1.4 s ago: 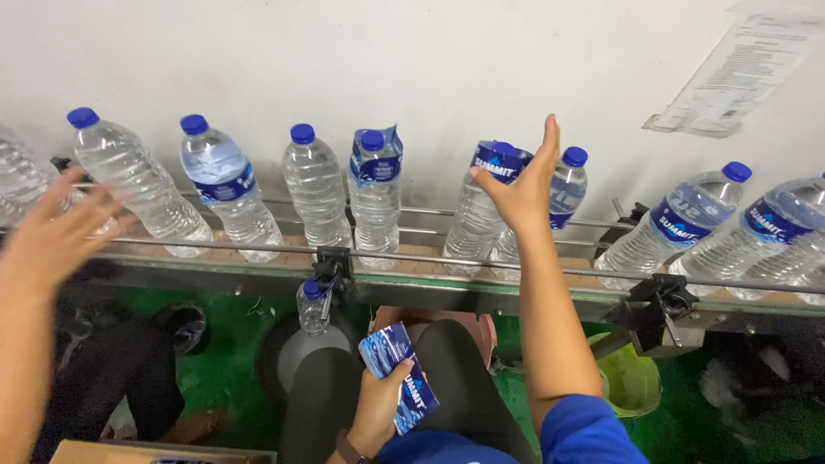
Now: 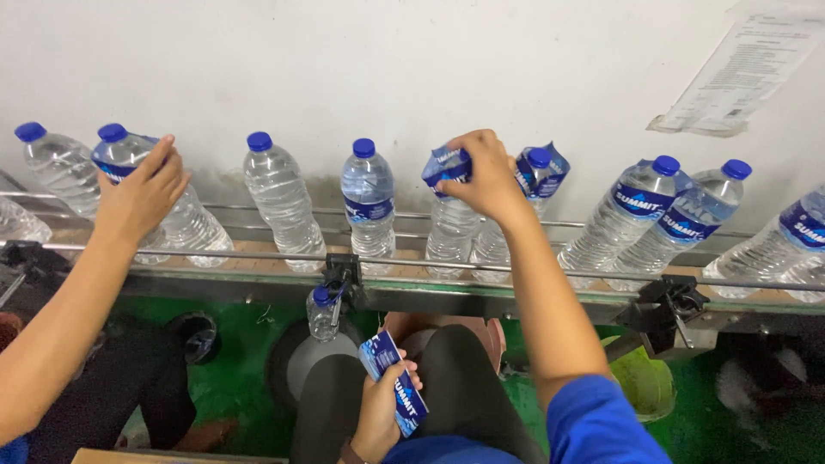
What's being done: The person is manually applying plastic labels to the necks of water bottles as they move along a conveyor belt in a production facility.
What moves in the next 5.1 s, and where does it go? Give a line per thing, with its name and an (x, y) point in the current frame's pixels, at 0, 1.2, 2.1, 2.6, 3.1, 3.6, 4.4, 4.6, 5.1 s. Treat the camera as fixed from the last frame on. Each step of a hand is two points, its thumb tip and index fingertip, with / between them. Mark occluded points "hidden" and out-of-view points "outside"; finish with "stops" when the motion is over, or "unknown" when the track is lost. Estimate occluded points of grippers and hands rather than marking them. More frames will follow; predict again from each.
stack of blue labels: (393, 382) (417, 384) (407, 375) (416, 381) (411, 379) (416, 382) stops
blue sleeve label: (447, 170) (631, 192) outside stops
blue sleeve label: hidden hidden (427, 355) (545, 169) (586, 185) (615, 215) (706, 223) stops
blue sleeve label: hidden hidden hidden hidden hidden hidden (535, 227) (557, 167) (586, 180)
left hand: (403, 362)/(403, 354) (431, 365)/(431, 361) (424, 350)/(427, 358) (423, 359)/(423, 351) (418, 357)/(407, 363) (425, 361)/(420, 369) (425, 354)/(427, 360) (427, 363)/(441, 368) (428, 363)/(414, 363)
right hand: (438, 189)/(446, 150) (542, 199)/(645, 169) (433, 366)/(435, 370) (533, 170)/(543, 161) (560, 191)/(634, 146) (586, 222)/(669, 188) (519, 262)/(503, 248) (517, 184)/(529, 173) (541, 202)/(619, 135)

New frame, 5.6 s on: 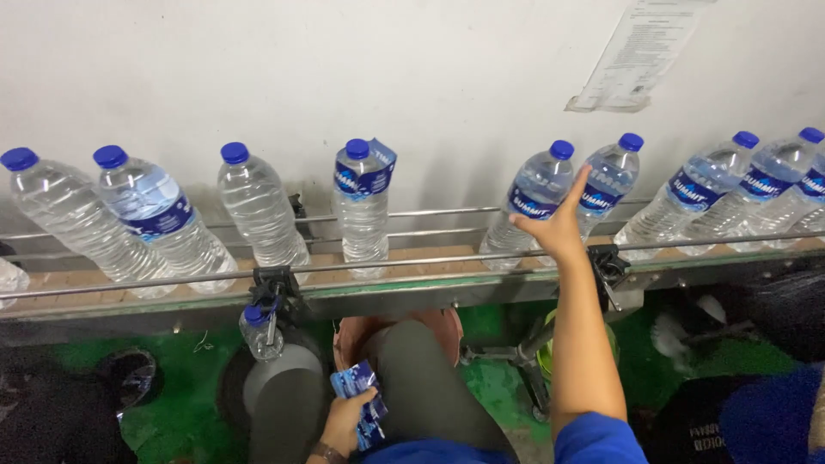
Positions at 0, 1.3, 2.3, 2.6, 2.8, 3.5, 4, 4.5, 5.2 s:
stack of blue labels: (361, 403) (350, 416) (358, 412) (357, 414) (356, 415) (360, 410) (381, 412) (376, 411) (375, 405)
blue sleeve label: (532, 202) (631, 259) (631, 259) (631, 259) (631, 259) (631, 259) (631, 259) (631, 259) hidden
blue sleeve label: hidden hidden (452, 270) (477, 245) (495, 225) (674, 211) stops
blue sleeve label: hidden hidden hidden hidden hidden (377, 384) (512, 166) (537, 205) (595, 207)
left hand: (376, 387)/(373, 391) (364, 393)/(363, 395) (365, 398)/(363, 398) (364, 402)/(367, 399) (364, 401)/(365, 401) (373, 385)/(378, 395) (391, 400)/(392, 404) (383, 398)/(384, 407) (373, 376)/(384, 381)
right hand: (511, 213)/(592, 168) (429, 193)/(438, 195) (464, 215)/(535, 163) (493, 207)/(560, 166) (511, 202)/(569, 163) (384, 373)/(384, 374) (493, 155)/(506, 131) (513, 196)/(600, 156) (386, 376)/(387, 377)

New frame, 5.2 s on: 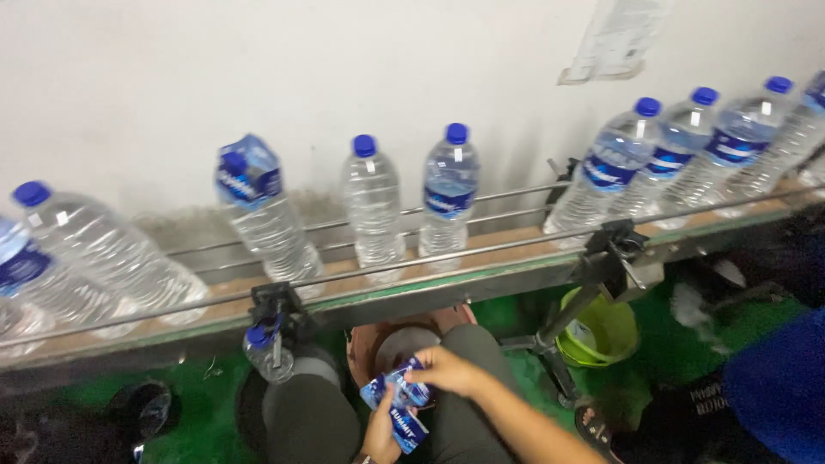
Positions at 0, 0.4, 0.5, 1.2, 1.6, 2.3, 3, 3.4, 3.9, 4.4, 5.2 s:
stack of blue labels: (397, 411) (402, 411) (404, 413) (399, 414) (392, 413) (393, 405) (400, 410) (403, 410) (403, 410) (399, 412) (405, 382)
blue sleeve label: (410, 383) (354, 141) (366, 160) (489, 206) (594, 208) stops
blue sleeve label: hidden hidden hidden hidden hidden (385, 383) (356, 210) (410, 223) (507, 207) (556, 192) (580, 217)
left hand: (391, 381)/(403, 385) (402, 395)/(410, 392) (411, 401)/(417, 398) (404, 401)/(411, 404) (401, 401)/(401, 402) (396, 380)/(406, 386) (404, 393)/(406, 396) (406, 395)/(404, 397) (405, 395)/(404, 397) (405, 398)/(403, 400) (405, 358)/(414, 354)
right hand: (404, 380)/(406, 381) (401, 153)/(409, 142) (397, 158)/(396, 123) (467, 201)/(535, 149) (403, 364)/(413, 342) (395, 366)/(398, 370) (413, 160)/(425, 104) (446, 176)/(521, 122) (496, 183)/(559, 140) (526, 177)/(601, 136) (520, 142)/(526, 155)

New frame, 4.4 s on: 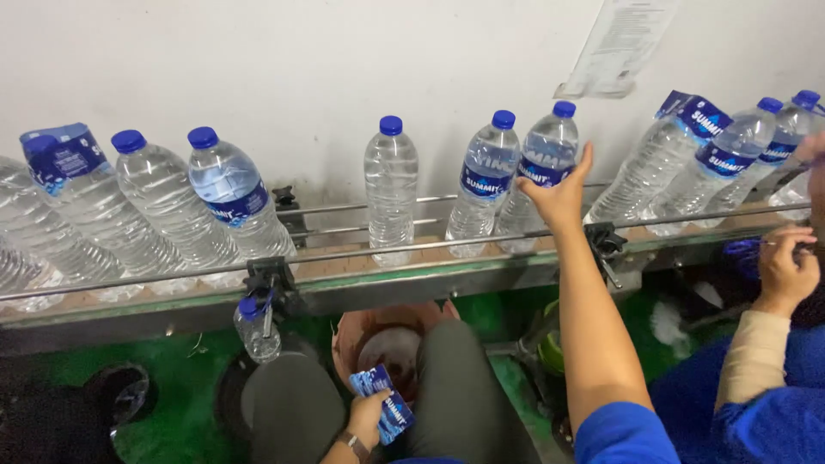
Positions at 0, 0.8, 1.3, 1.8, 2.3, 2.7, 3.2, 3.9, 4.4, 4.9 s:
stack of blue labels: (382, 402) (391, 367) (376, 362) (377, 372) (372, 393) (379, 390) (379, 398) (378, 392) (378, 389) (368, 388)
blue sleeve label: (544, 171) (560, 174) (583, 177) (583, 177) (583, 177) (583, 177) (583, 177) (583, 177) (583, 177) hidden
blue sleeve label: hidden (535, 116) (790, 111) stops
blue sleeve label: hidden hidden hidden hidden (290, 160) (392, 182) (476, 175) (639, 170) stops
blue sleeve label: hidden hidden hidden hidden hidden hidden hidden (387, 364) (514, 128) (628, 156)
left hand: (389, 389)/(386, 391) (392, 344)/(401, 341) (379, 333)/(361, 328) (381, 352)/(387, 346) (375, 379)/(376, 380) (383, 376)/(378, 378) (387, 381)/(380, 378) (380, 365)/(388, 368) (387, 374)/(386, 376) (371, 366)/(377, 364)
right hand: (519, 176)/(590, 142) (514, 137)/(520, 149) (437, 248)/(471, 186) (393, 126)/(406, 135) (396, 172)/(431, 93) (431, 171)/(504, 119) (475, 164)/(569, 110) (400, 363)/(400, 366) (503, 122)/(524, 89) (382, 356)/(388, 361)

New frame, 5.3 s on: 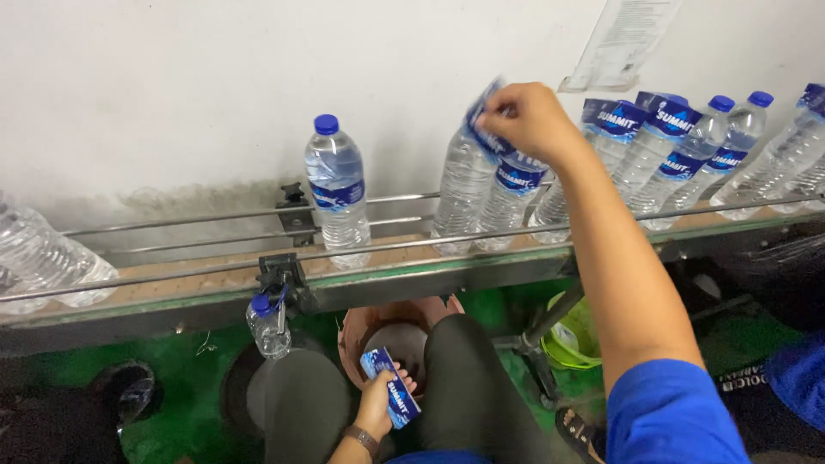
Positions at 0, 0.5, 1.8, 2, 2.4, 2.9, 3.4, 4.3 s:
stack of blue labels: (389, 387) (375, 391) (375, 387) (375, 387) (372, 389) (374, 390) (385, 386) (384, 389)
blue sleeve label: (487, 119) (520, 141) (529, 181) stops
blue sleeve label: hidden hidden hidden hidden hidden (383, 372) (299, 141) (450, 197)
left hand: (393, 371)/(399, 364) (376, 376)/(382, 371) (380, 373)/(379, 374) (382, 374)/(381, 375) (381, 376)/(379, 377) (373, 357)/(380, 366) (390, 373)/(393, 368) (389, 376)/(378, 376)
right hand: (479, 122)/(491, 127) (491, 148)/(570, 87) (380, 364)/(378, 357) (377, 361)/(379, 362) (374, 360)/(376, 365) (388, 363)/(391, 365) (370, 139)/(381, 133) (442, 202)/(490, 148)

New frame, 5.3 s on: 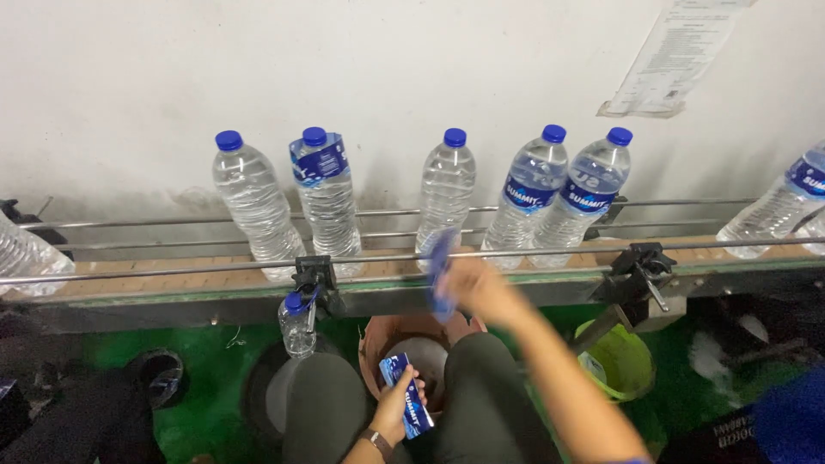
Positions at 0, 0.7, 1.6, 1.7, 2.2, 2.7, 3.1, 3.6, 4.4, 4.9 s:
blue sleeve label: (442, 273) (513, 158) (601, 198) (624, 189) (624, 189) (624, 189) (624, 189) (624, 189) (624, 189) hidden
blue sleeve label: hidden hidden hidden hidden (441, 290) (497, 162) (550, 154) (589, 179) (683, 183) (683, 183)
left hand: (412, 364)/(417, 375) (410, 380)/(405, 383) (412, 380)/(408, 381) (411, 375)/(411, 384) (420, 371)/(424, 382) (417, 378)/(419, 383) (416, 380)/(418, 385) (411, 383)/(414, 384) (411, 385)/(410, 383) (405, 369)/(405, 373)
right hand: (440, 290)/(442, 294) (497, 175)/(540, 109) (558, 206)/(635, 177) (547, 248)/(604, 224) (447, 298)/(442, 303) (500, 152)/(506, 139) (539, 164)/(616, 119) (564, 189)/(641, 146) (410, 376)/(426, 342) (404, 384)/(418, 392)

